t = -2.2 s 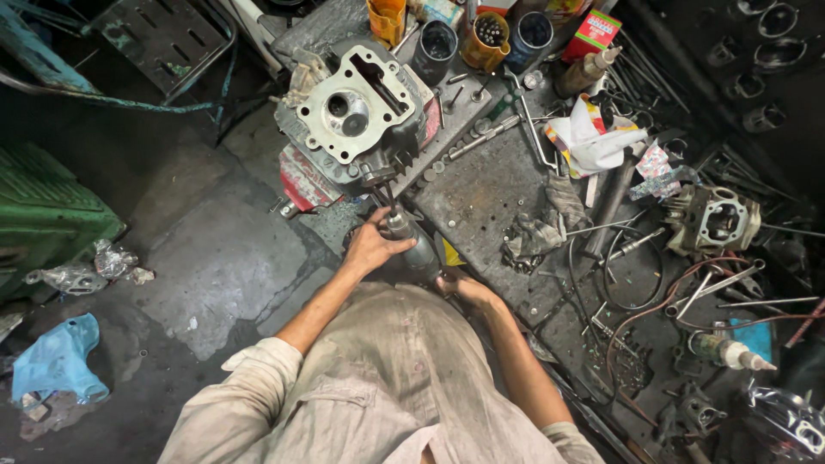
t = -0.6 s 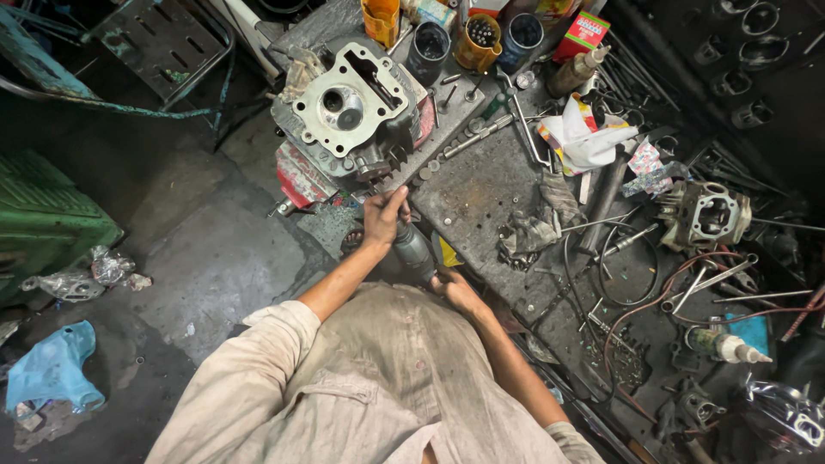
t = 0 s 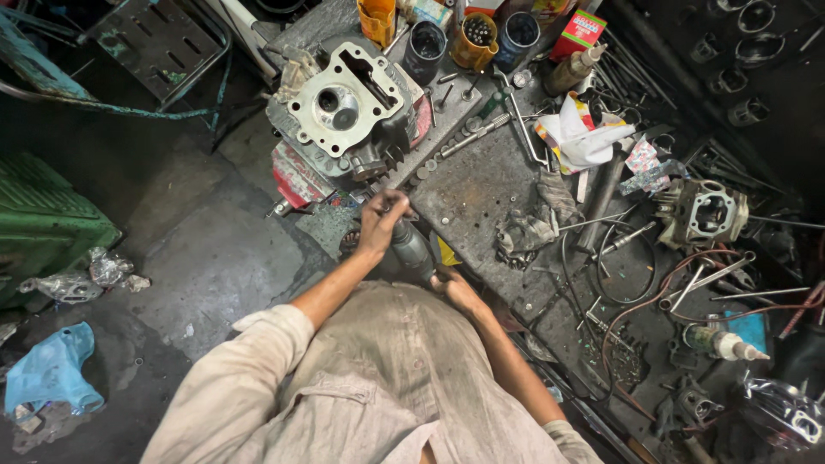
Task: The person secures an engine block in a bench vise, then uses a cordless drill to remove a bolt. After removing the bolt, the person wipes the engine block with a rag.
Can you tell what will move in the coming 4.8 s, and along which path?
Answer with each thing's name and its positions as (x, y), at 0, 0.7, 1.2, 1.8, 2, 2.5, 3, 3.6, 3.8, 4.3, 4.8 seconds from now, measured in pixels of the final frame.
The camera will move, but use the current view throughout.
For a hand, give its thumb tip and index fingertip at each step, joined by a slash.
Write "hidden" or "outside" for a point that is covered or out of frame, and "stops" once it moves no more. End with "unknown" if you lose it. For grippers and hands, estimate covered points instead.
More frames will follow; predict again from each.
left hand: (405, 203)/(404, 203) (412, 237)/(395, 203) (409, 236)/(392, 206) (411, 239)/(384, 201) (412, 241)/(388, 202) (412, 243)/(387, 201) (408, 237)/(382, 198) (413, 228)/(387, 192) (414, 227)/(385, 192) (413, 229)/(372, 194) (412, 236)/(376, 195)

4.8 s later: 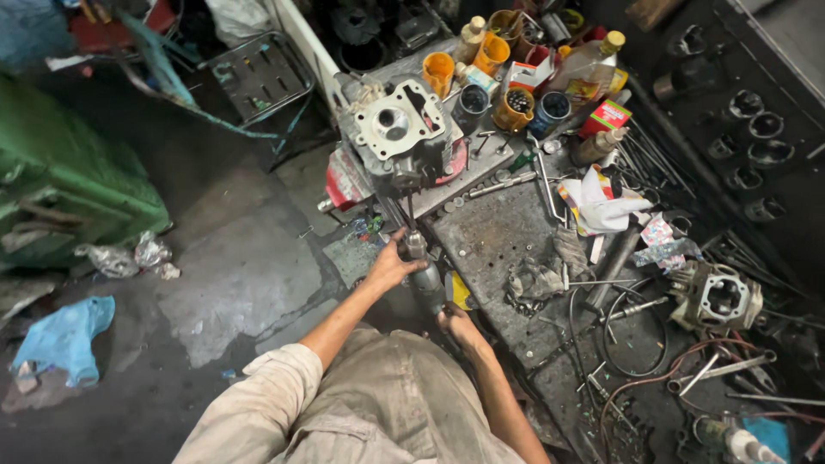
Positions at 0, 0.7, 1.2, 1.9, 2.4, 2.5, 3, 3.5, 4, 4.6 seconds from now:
left hand: (429, 264)/(404, 222) (422, 277)/(416, 229) (416, 280)/(420, 233) (424, 272)/(413, 232) (427, 263)/(412, 224) (428, 263)/(411, 224) (426, 262)/(410, 226) (414, 227)/(420, 220) (415, 199)/(428, 214) (414, 198)/(424, 208)
right hand: (433, 310)/(433, 297) (431, 318)/(439, 306) (423, 323)/(441, 315) (430, 297)/(431, 310) (432, 295)/(426, 305) (431, 297)/(429, 307) (433, 304)/(436, 298) (431, 312)/(433, 301) (427, 309)/(423, 306) (429, 308)/(428, 298)

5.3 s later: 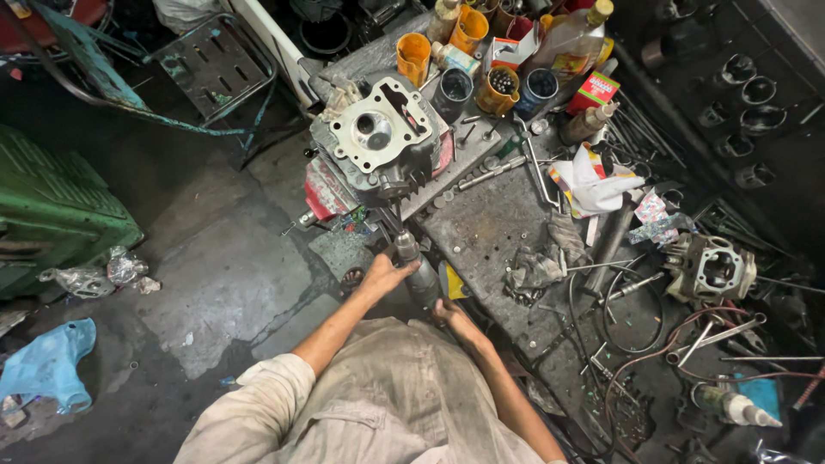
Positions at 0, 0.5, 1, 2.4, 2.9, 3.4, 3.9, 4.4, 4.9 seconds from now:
right hand: (429, 297)/(427, 304) (431, 304)/(431, 290) (435, 305)/(431, 294) (434, 300)/(433, 286) (432, 300)/(434, 287) (432, 294)/(431, 293) (432, 296)/(437, 284) stops

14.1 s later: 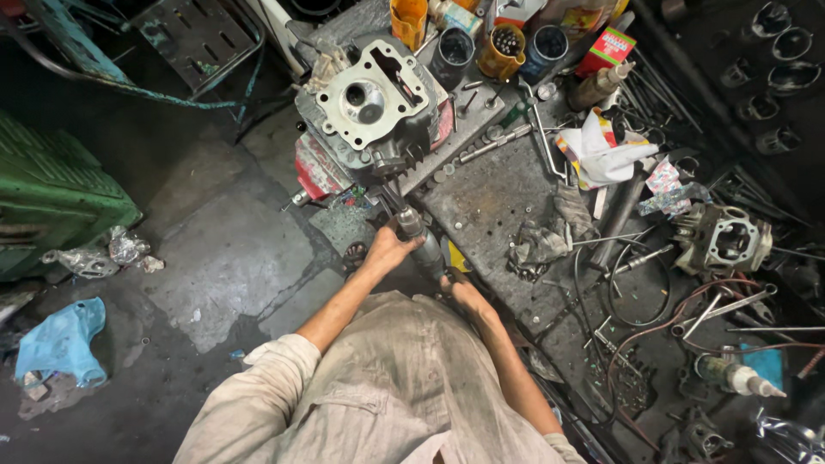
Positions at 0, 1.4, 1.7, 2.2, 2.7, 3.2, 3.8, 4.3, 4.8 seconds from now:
grey electric drill: (425, 251) (427, 252) (425, 252) (422, 257) (425, 264) (463, 266) (476, 278) (478, 249) (512, 213)
long thin metal drill bit: (400, 192) (401, 191) (398, 189) (396, 196) (402, 194) (457, 191) (513, 184) (488, 173) (485, 173)
left hand: (425, 239)/(416, 218) (425, 238)/(416, 215) (423, 239)/(415, 216) (421, 245)/(414, 227) (426, 253)/(418, 233) (490, 226)/(486, 223) (528, 194)/(502, 220) (470, 184)/(465, 173) (416, 275)/(430, 271)
right hand: (439, 276)/(440, 266) (444, 257)/(429, 268) (438, 263)/(429, 277) (435, 282)/(432, 289) (440, 291)/(435, 292) (464, 305)/(455, 298) (469, 312)/(459, 308) (467, 298)/(469, 284) (529, 238)/(537, 231)

